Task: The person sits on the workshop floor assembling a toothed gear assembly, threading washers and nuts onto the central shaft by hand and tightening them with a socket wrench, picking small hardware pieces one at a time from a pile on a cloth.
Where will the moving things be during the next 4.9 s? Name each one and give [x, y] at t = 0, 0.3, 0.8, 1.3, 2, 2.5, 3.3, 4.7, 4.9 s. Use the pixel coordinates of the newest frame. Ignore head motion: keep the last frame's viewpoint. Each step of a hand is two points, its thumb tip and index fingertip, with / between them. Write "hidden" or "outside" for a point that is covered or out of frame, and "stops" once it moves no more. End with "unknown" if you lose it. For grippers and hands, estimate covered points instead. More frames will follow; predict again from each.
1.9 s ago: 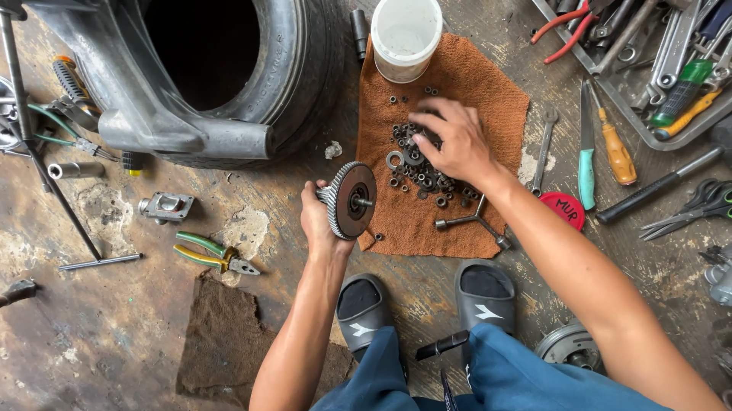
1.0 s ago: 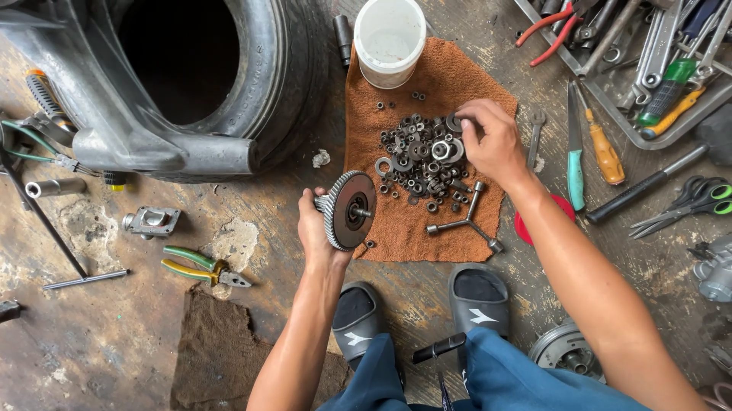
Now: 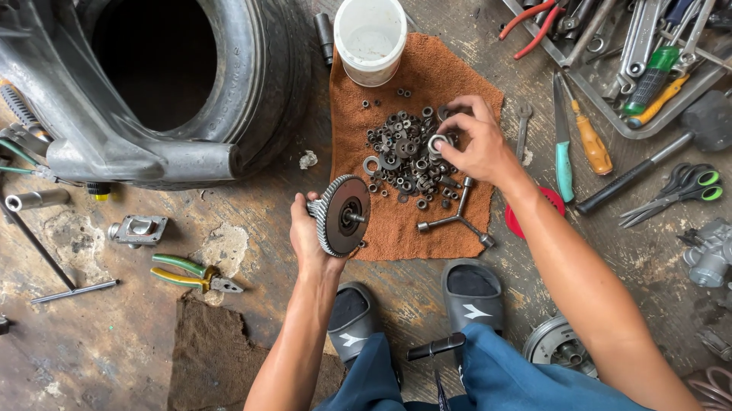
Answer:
toothed gear assembly with shaft: [342, 215] [343, 215] [345, 214] [347, 212] [365, 221] [375, 225] [378, 225] [352, 208] [353, 208]
large silver hex nut: [438, 144] [443, 136] [438, 131] [448, 99] stops
small dark nut: hidden hidden hidden hidden [438, 199] [415, 235] [397, 239] [481, 125] [475, 127]
left hand: [297, 197]/[310, 199] [299, 196]/[313, 197] [300, 194]/[315, 196] [301, 191]/[317, 192] [317, 195]/[332, 197] [322, 200]/[340, 205] [334, 202]/[347, 204] [317, 186]/[344, 184] [317, 188]/[343, 184]
right hand: [439, 147]/[442, 136] [457, 132]/[453, 125] [439, 144]/[441, 124] [439, 134]/[439, 125] [432, 205]/[436, 199] [408, 244]/[414, 233] [397, 254]/[402, 239] [478, 129]/[481, 118] [474, 136]/[479, 115]

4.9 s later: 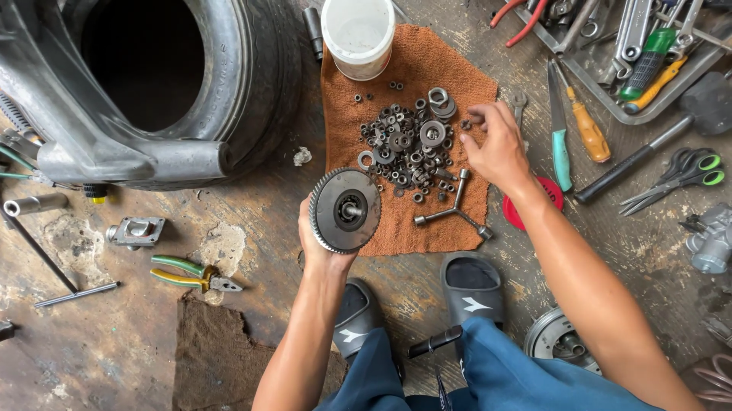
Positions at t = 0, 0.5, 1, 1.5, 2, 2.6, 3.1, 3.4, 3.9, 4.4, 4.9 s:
large dark washer: [432, 134] [433, 121] [442, 101] [450, 98] stops
large silver washer: hidden hidden hidden hidden hidden hidden hidden hidden [388, 147] [403, 147] [412, 143]
right hand: [465, 133]/[468, 111] [439, 126]/[441, 124] [451, 107]/[448, 104] [446, 123]/[442, 121] [437, 138]/[437, 126] [429, 133]/[419, 125] [415, 130]/[409, 125] [427, 130]/[420, 130] [422, 146]/[388, 140] [403, 159]/[399, 140] [417, 152]/[420, 146]

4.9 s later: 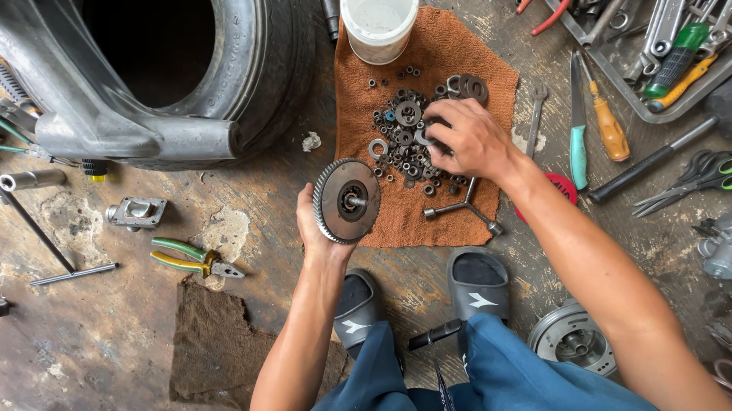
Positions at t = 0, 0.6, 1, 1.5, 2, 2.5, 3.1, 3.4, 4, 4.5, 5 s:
right hand: [429, 144]/[433, 137] [437, 145]/[431, 132] [443, 139]/[431, 123] [418, 150]/[418, 141] [402, 157]/[393, 140] [420, 153]/[432, 145] [411, 152]/[415, 129] [418, 143]/[423, 121] [422, 140]/[409, 127] [439, 127]/[445, 125] [433, 139]/[425, 116]

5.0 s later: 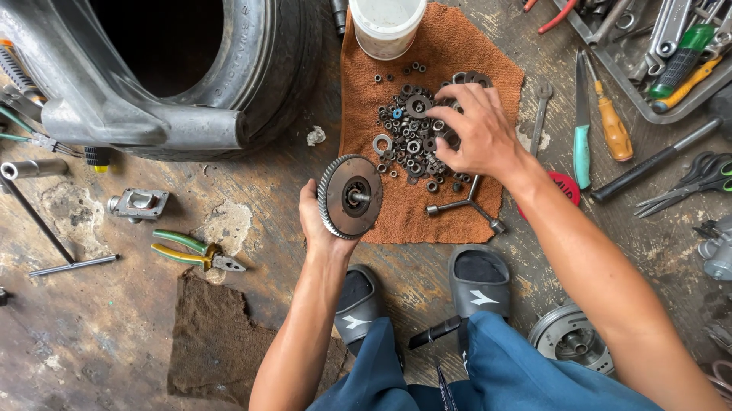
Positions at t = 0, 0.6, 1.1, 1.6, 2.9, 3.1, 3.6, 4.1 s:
left hand: [306, 181]/[335, 178] [306, 179]/[335, 176] [305, 182]/[335, 175] [307, 180]/[337, 174] [302, 187]/[329, 181] [303, 185]/[329, 181] [301, 185]/[321, 183] [302, 186]/[317, 183]
right hand: [439, 137]/[432, 113] [442, 134]/[438, 127] [441, 143]/[445, 133] [426, 131]/[431, 111] [417, 151]/[411, 127] [407, 151]/[387, 115] [397, 138]/[392, 116] [387, 114]/[386, 105]

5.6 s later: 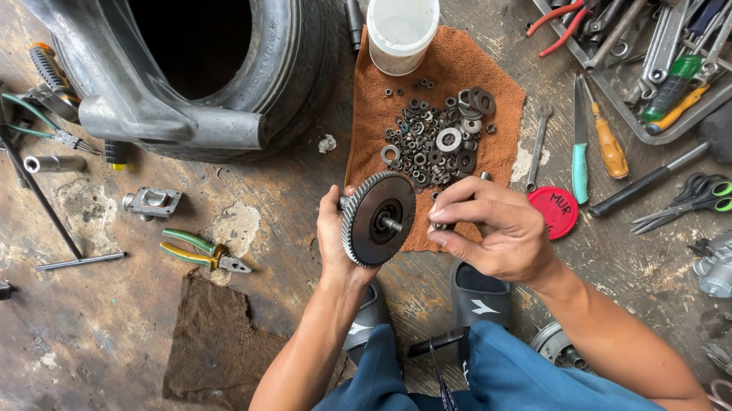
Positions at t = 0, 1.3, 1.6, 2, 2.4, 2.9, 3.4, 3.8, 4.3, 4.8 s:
toothed gear assembly with shaft: [379, 219] [390, 221] [391, 222] [394, 221] [397, 220] [393, 220] [394, 221] [395, 221] [397, 225] [401, 230]
small silver nut: [439, 224] [421, 233] [421, 232] [429, 230] [429, 229] [428, 230] [425, 232] [426, 232] [423, 238] [423, 241]
left hand: [330, 187]/[346, 191] [340, 194]/[358, 195] [336, 195]/[355, 197] [328, 190]/[353, 196] [328, 192]/[353, 196] [334, 192]/[355, 195] [340, 190]/[357, 194] [334, 188]/[356, 193] [352, 190]/[364, 195] [364, 188]/[386, 208]
right hand: [436, 239]/[441, 222] [420, 241]/[418, 229] [418, 239]/[421, 227] [425, 244]/[431, 232] [435, 239]/[434, 240] [427, 241]/[434, 238] [420, 240]/[433, 241] [415, 241]/[431, 231] [422, 255]/[425, 217] [421, 252]/[421, 233]

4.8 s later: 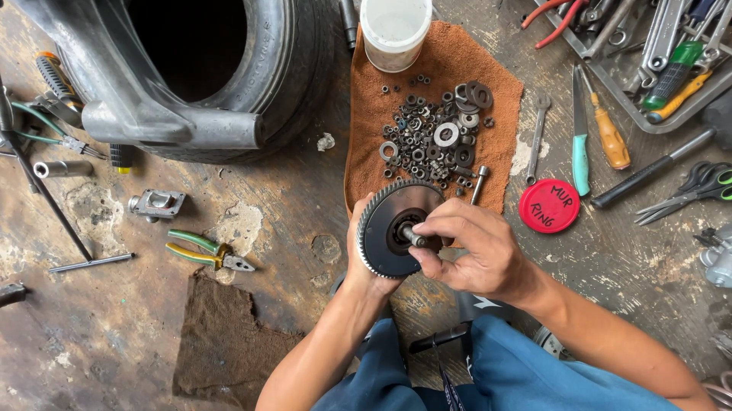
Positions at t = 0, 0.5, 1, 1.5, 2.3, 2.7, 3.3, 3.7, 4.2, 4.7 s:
toothed gear assembly with shaft: [400, 228] [404, 229] [400, 228] [395, 225] [384, 227] stops
small silver nut: [419, 240] [425, 241] [431, 238] [425, 232] [407, 231] stops
left hand: [362, 187]/[384, 207] [365, 192]/[383, 196] [338, 192]/[360, 199] [325, 198]/[351, 203] [335, 207]/[353, 209] stops
right hand: [417, 250]/[416, 231] [420, 247]/[423, 231] [428, 250]/[429, 225] [422, 242]/[425, 228] [411, 229]/[413, 240] [406, 230]/[410, 236] [400, 237]/[402, 231] [403, 232]/[407, 234] stops

